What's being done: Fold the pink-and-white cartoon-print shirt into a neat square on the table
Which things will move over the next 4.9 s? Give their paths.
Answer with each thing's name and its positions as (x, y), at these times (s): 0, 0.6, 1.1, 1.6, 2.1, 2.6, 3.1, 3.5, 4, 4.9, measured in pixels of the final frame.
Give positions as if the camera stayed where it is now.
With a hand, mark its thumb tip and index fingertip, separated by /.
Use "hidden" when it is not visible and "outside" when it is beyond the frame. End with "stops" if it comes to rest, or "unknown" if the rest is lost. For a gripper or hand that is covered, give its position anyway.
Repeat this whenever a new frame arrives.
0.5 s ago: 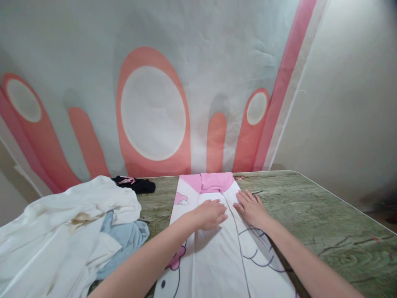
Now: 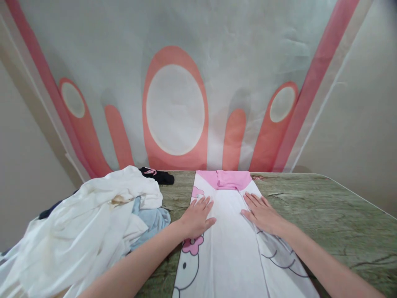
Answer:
pink-and-white cartoon-print shirt: (234, 236) (233, 235) (232, 235) (230, 234) (229, 248) (230, 243) (229, 237) (229, 236) (229, 232) (231, 231)
left hand: (215, 220)/(214, 203) (213, 272)/(212, 236) (214, 265)/(213, 232) (213, 218)/(208, 201) (216, 245)/(208, 219) (227, 197)/(225, 186) (225, 191)/(221, 180) (214, 177)/(214, 175) (217, 179)/(219, 177) (223, 169)/(224, 168)
right hand: (243, 212)/(244, 197) (222, 208)/(223, 193) (217, 212)/(218, 196) (217, 216)/(218, 199) (219, 240)/(218, 216) (237, 184)/(232, 178) (237, 186)/(238, 178) (250, 177)/(246, 173) (252, 176)/(245, 174) (255, 176)/(247, 177)

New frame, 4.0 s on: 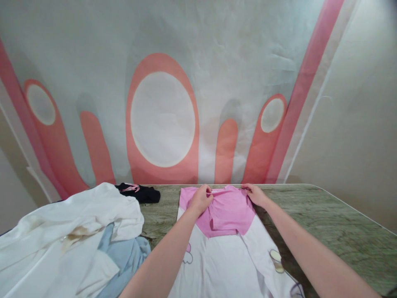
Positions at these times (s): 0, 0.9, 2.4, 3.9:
left hand: (209, 196)/(211, 193) (216, 185)/(217, 184) (189, 192)/(183, 186) (182, 184)/(182, 177)
right hand: (247, 191)/(240, 187) (250, 191)/(242, 191) (219, 203)/(220, 193) (226, 205)/(227, 194)

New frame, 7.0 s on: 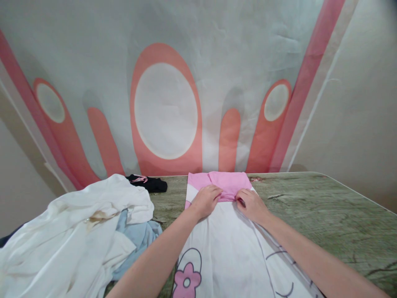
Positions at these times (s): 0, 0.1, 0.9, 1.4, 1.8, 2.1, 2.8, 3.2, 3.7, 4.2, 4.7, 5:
pink-and-white cartoon-print shirt: (233, 243) (233, 244) (232, 242) (232, 241) (229, 238) (229, 235) (229, 238) (231, 241) (232, 236) (232, 236) stops
left hand: (220, 197)/(224, 193) (221, 200)/(225, 198) (218, 194)/(218, 197) (210, 193)/(212, 192) (207, 176)/(208, 172) (214, 176)/(214, 174) (213, 176)/(214, 171) (221, 196)/(221, 187) (228, 200)/(232, 192) (244, 201)/(244, 204) stops
right hand: (239, 201)/(237, 201) (239, 201)/(237, 201) (234, 200)/(229, 199) (216, 184)/(215, 176) (211, 189)/(212, 180) (212, 188)/(212, 179) (216, 183)/(213, 176) (232, 185)/(233, 178) (238, 182)/(235, 178) (241, 191)/(236, 185) (242, 190)/(237, 184) (243, 188)/(238, 184)

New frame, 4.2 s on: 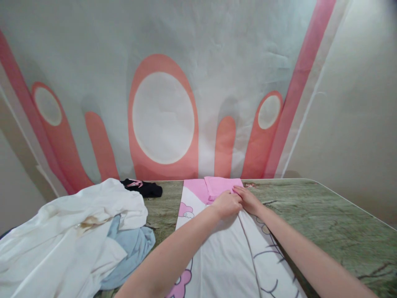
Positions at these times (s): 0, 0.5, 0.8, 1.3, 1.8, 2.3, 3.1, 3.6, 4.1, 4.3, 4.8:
pink-and-white cartoon-print shirt: (226, 240) (226, 242) (226, 243) (228, 252) (230, 261) (230, 260) (229, 240) (229, 247) (230, 247) (230, 240) (226, 221)
left hand: (238, 205)/(237, 207) (235, 205)/(236, 205) (235, 206)/(236, 206) (227, 225)/(230, 223) (204, 277)/(207, 244) (202, 260)/(203, 232) (204, 234)/(204, 215) outside/(209, 284) (207, 263)/(208, 233) (208, 252)/(208, 224) unknown
right hand: (236, 195)/(231, 188) (236, 193)/(232, 188) (237, 192)/(233, 188) (248, 212)/(243, 201) (251, 253)/(243, 226) (248, 244)/(241, 219) (241, 222)/(239, 205) outside/(247, 261) (252, 247)/(246, 221) (250, 239)/(245, 216) (245, 221)/(241, 204)

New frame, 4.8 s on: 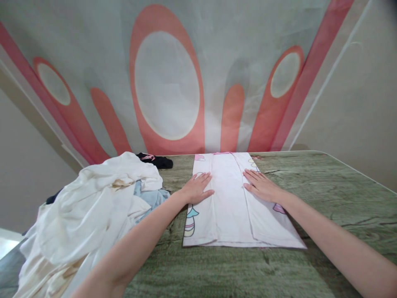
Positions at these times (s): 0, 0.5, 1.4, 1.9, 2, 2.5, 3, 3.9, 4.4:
pink-and-white cartoon-print shirt: (230, 187) (230, 188) (230, 189) (230, 197) (230, 196) (229, 203) (231, 219) (226, 205) (227, 206)
right hand: (246, 187)/(243, 174) (257, 234)/(247, 207) (246, 208)/(239, 189) (251, 215)/(242, 194) (250, 202)/(244, 184) (249, 205)/(244, 188) (259, 237)/(251, 212) (230, 160)/(231, 155) (226, 157)/(224, 155)

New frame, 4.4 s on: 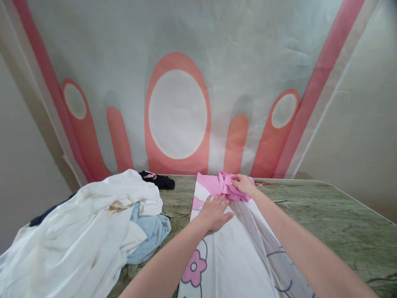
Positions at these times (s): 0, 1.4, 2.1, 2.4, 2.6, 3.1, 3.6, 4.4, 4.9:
left hand: (234, 212)/(231, 201) (225, 193)/(223, 194) (224, 179)/(220, 174) (222, 178)/(222, 169) (219, 177)/(220, 170) (235, 200)/(235, 192) (225, 201)/(228, 195) (222, 190)/(224, 188) (222, 171)/(219, 172)
right hand: (232, 181)/(230, 179) (247, 187)/(243, 184) (244, 187)/(244, 183) (244, 187)/(244, 183) (244, 187)/(245, 183) (246, 186)/(245, 184) (245, 187)/(245, 182) (242, 191)/(238, 192) (243, 191)/(239, 192)

